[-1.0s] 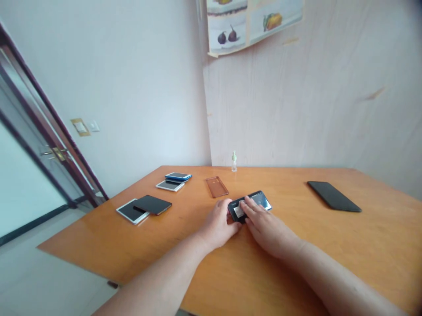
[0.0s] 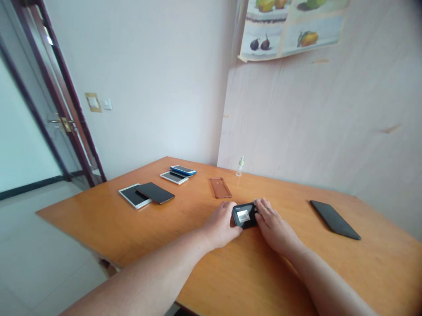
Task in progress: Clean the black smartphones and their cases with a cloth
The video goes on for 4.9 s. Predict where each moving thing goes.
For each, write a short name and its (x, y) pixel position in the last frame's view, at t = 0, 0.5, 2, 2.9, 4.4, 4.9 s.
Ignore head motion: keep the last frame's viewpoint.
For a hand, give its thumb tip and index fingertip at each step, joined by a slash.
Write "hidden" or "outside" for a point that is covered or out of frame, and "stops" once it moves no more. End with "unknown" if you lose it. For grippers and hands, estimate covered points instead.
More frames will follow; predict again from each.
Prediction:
black smartphone: (248, 215) (249, 215) (248, 217) (249, 216) (259, 214) (252, 213)
small white cleaning cloth: (256, 205) (260, 205) (266, 216) (242, 219) (281, 206) (259, 216)
left hand: (239, 230)/(240, 212) (240, 230)/(239, 214) (241, 231)/(236, 219) (240, 231)/(237, 210) (244, 217)/(239, 224) (243, 218)/(241, 221)
right hand: (257, 216)/(255, 203) (257, 214)/(258, 201) (272, 217)/(265, 216) (252, 227)/(242, 218) (283, 203)/(280, 201) (260, 210)/(256, 211)

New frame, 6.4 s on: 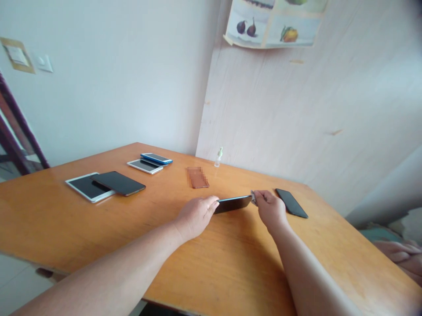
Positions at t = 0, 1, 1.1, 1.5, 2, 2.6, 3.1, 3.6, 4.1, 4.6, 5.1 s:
black smartphone: (232, 205) (223, 208) (224, 208) (224, 209) (224, 210) (223, 213) (223, 212) (224, 212) (225, 211) (228, 209) (228, 208)
small white cleaning cloth: (254, 197) (239, 206) (236, 206) (235, 206) (237, 204) hidden hidden hidden (229, 206) (223, 213) (215, 210)
left hand: (218, 203)/(219, 206) (220, 222)/(212, 206) (218, 225)/(212, 205) (217, 223)/(213, 202) (217, 224)/(215, 200) (217, 223)/(215, 197) (218, 223)/(211, 191) (217, 224)/(213, 191) (218, 223)/(215, 199) (216, 221)/(216, 202) (215, 219)/(215, 197)
right hand: (256, 192)/(253, 197) (244, 204)/(241, 205) (240, 207)/(236, 208) (234, 215)/(231, 207) (234, 210)/(231, 205) (228, 208)/(226, 203) (224, 207)/(221, 202) (232, 207)/(231, 202) (230, 215)/(228, 207) (227, 229)/(221, 217) (221, 224)/(215, 213)

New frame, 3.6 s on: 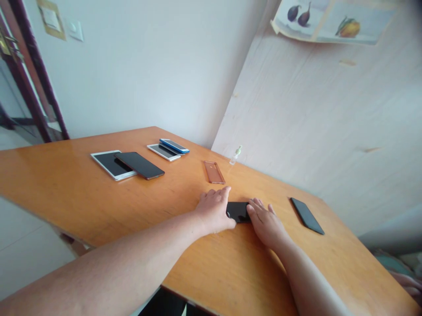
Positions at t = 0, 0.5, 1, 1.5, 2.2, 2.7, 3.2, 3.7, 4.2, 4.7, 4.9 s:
small white cleaning cloth: hidden (245, 207) (242, 213) (234, 209) (253, 202) (255, 204) (256, 205) (257, 206) (255, 207) (254, 204) (239, 205)
left hand: (233, 222)/(231, 189) (233, 222)/(232, 197) (232, 220)/(233, 200) (231, 217)/(232, 194) (230, 219)/(231, 190) (230, 219)/(230, 189) (230, 217)/(231, 189) (230, 219)/(231, 192) stops
right hand: (249, 208)/(245, 203) (247, 217)/(243, 207) (247, 231)/(238, 217) (241, 224)/(232, 211) (250, 206)/(246, 201) (248, 206)/(244, 200) (253, 210)/(247, 204) (252, 219)/(245, 212) (251, 221)/(244, 214) (249, 219)/(242, 213) (243, 222)/(231, 214)

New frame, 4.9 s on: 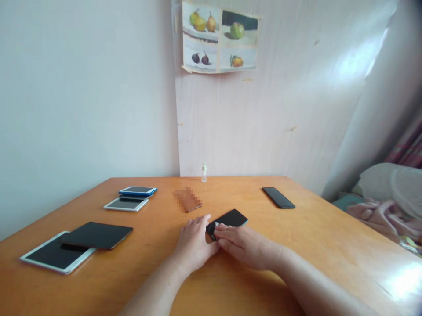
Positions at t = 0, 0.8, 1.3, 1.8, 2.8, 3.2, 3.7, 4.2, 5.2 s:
black smartphone: (227, 224) (233, 210) (242, 207) stops
translucent brown phone case: (188, 200) (188, 200) (188, 199) (206, 221) (213, 233) (215, 234) (211, 236) (210, 237) (214, 235)
small white cleaning cloth: (217, 226) (255, 192) (250, 196) (247, 201) (225, 221) (227, 219) (211, 226) (206, 239) (229, 227)
left hand: (216, 241)/(210, 217) (231, 223)/(216, 204) (220, 206)/(209, 198) (216, 234)/(208, 226) (208, 253)/(200, 224) (210, 256)/(201, 220) (212, 257)/(198, 215) (213, 257)/(199, 217) (211, 258)/(200, 218)
right hand: (225, 242)/(214, 239) (259, 195)/(253, 192) (255, 197)/(248, 195) (252, 201)/(245, 199) (229, 220)/(227, 221) (229, 218)/(233, 222) (213, 225)/(217, 229) (212, 235)/(212, 238) (231, 227)/(231, 230)

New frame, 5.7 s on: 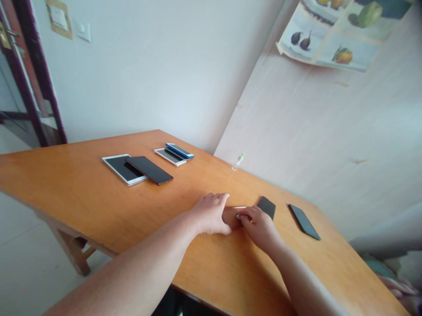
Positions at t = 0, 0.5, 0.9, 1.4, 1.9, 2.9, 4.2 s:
small white cleaning cloth: (239, 216) (229, 216) (232, 215) (235, 214) (230, 205) (228, 217) (228, 210)
right hand: (245, 217)/(239, 218) (241, 225)/(227, 220) (230, 213)/(225, 216) (242, 216)/(236, 217) (234, 217)/(225, 217) (237, 226)/(230, 231) (237, 222)/(227, 221)

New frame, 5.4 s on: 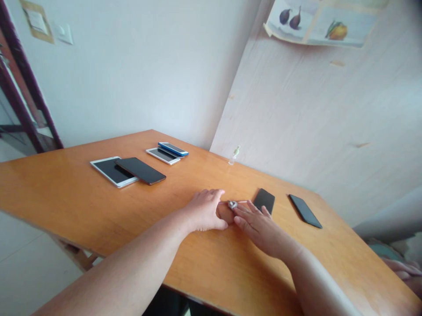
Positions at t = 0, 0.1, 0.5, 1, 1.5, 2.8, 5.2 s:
small white cleaning cloth: (233, 205) (244, 202) (243, 206) (244, 211) (244, 204) (243, 209) (238, 215)
right hand: (238, 221)/(232, 208) (244, 217)/(241, 206) (243, 222)/(238, 209) (248, 220)/(241, 214) (246, 213)/(241, 208) (251, 206)/(249, 206) (241, 209)/(239, 222)

